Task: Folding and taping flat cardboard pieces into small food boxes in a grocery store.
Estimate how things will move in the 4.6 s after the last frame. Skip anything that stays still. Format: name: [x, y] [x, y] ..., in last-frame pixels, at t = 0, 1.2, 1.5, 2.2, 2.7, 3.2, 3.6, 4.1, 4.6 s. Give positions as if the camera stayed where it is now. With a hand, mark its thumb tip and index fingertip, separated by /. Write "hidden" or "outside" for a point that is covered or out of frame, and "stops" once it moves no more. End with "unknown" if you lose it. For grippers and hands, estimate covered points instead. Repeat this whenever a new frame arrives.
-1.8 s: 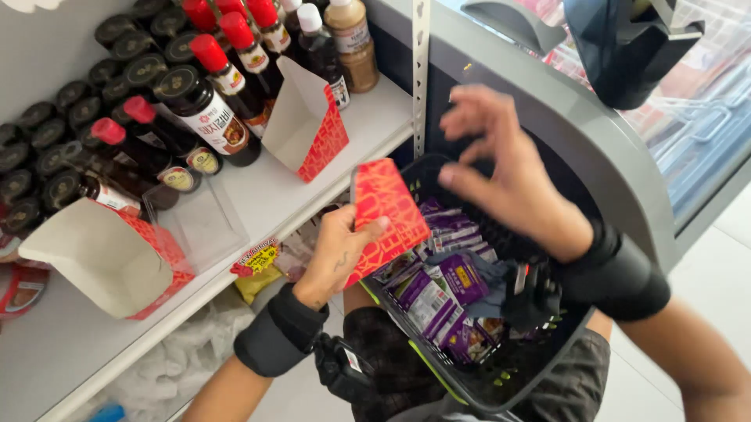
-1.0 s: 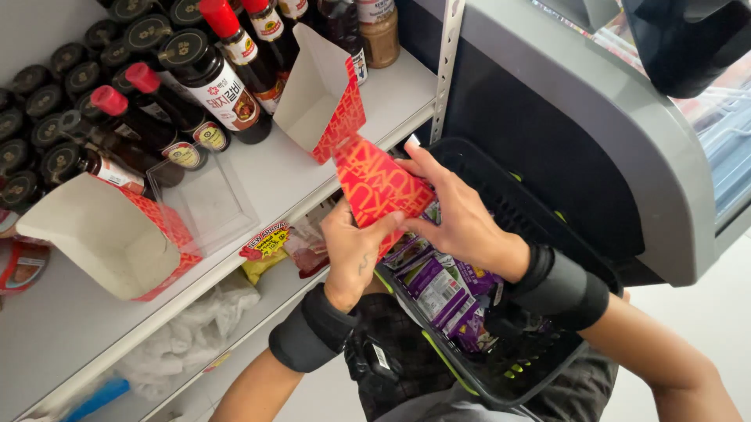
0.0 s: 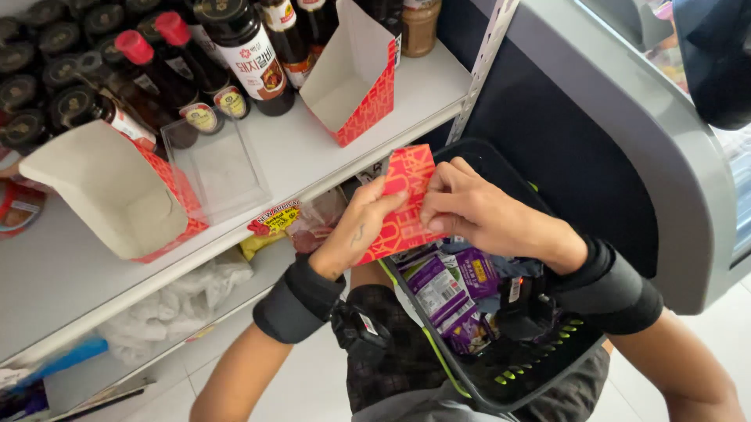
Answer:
red patterned cardboard box: [405, 205] [408, 211] [410, 212] [412, 214] [416, 212] [417, 196] [410, 188] [438, 182] [450, 169]
left hand: [397, 192]/[413, 179] [415, 199]/[426, 196] [411, 212]/[429, 194] [416, 232]/[431, 192] [421, 233]/[429, 201] [417, 224]/[421, 193] [404, 216]/[398, 166] [425, 222]/[426, 186] [417, 221]/[418, 187]
right hand: [431, 232]/[427, 223] [431, 230]/[429, 220] [434, 229]/[435, 220] [433, 231]/[440, 221] [435, 230]/[449, 221] [438, 218]/[467, 200] [477, 159]/[482, 153] [440, 220]/[454, 124] [420, 225]/[499, 124]

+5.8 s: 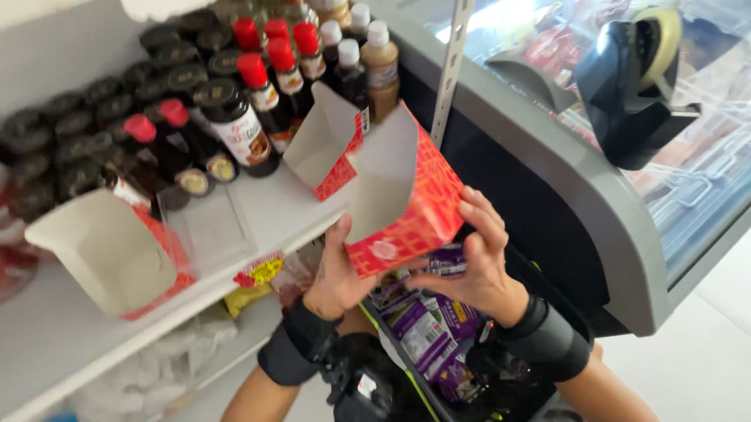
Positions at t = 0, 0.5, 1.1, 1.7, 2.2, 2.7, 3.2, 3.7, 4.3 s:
red patterned cardboard box: [402, 193] [415, 238] [423, 213] [271, 180] stops
left hand: [359, 234]/[382, 210] [416, 327]/[349, 203] [409, 270]/[387, 201] [290, 224]/[258, 218] [409, 234]/[403, 210] [666, 105]/[642, 93] [660, 85]/[648, 113] [669, 103]/[648, 111] [672, 104]/[644, 111]
right hand: [404, 273]/[480, 243] [454, 305]/[489, 179] [453, 235]/[477, 179] [589, 199]/[597, 160] [718, 90]/[708, 89] [688, 96]/[679, 99] [705, 110]/[687, 118] [674, 134]/[661, 137] [695, 136]/[685, 138]

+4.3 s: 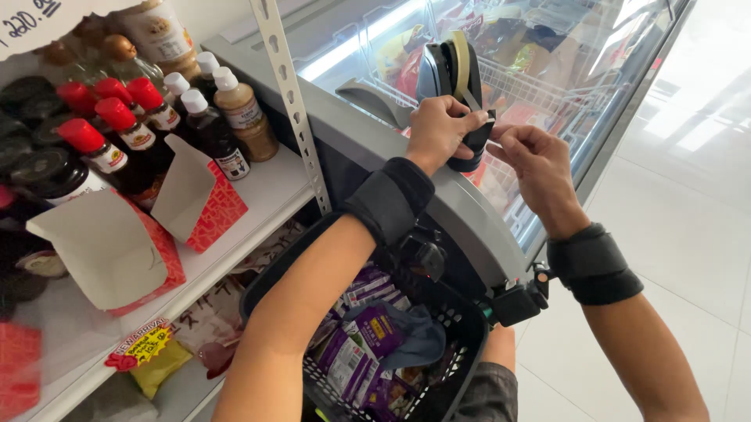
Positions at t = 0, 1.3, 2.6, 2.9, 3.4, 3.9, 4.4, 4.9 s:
red patterned cardboard box: [110, 253] [116, 243] [157, 240] [157, 237] [164, 238] [172, 237] [183, 241] [185, 242]
clear tape strip: [489, 127] hidden [158, 279] hidden hidden hidden hidden hidden
left hand: [484, 111]/[470, 119] [188, 295]/[160, 275] [179, 306]/[173, 290] [179, 308]/[155, 285] [183, 302]/[166, 290] [183, 302]/[173, 287] [187, 301]/[189, 290] [191, 301]/[192, 285]
right hand: [508, 136]/[502, 138] [148, 262]/[128, 253] [160, 269]/[156, 269] [158, 272]/[158, 272] [160, 272]/[154, 275] [162, 276]/[145, 278] [173, 274]/[166, 264] [170, 273]/[162, 266]

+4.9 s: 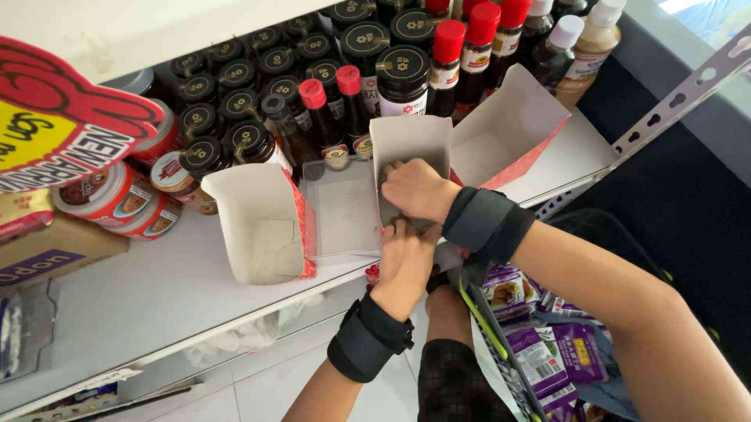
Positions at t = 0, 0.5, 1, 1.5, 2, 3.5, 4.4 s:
red patterned cardboard box: [411, 173] [410, 172] [411, 171] [401, 164] [344, 155] stops
left hand: [425, 244]/[433, 229] [428, 242]/[434, 229] [424, 249]/[435, 227] [421, 242]/[428, 217] [632, 265]/[649, 235] outside outside
right hand: [406, 203]/[403, 194] [401, 184]/[401, 184] [407, 207]/[412, 186] [410, 194]/[407, 184] outside outside outside

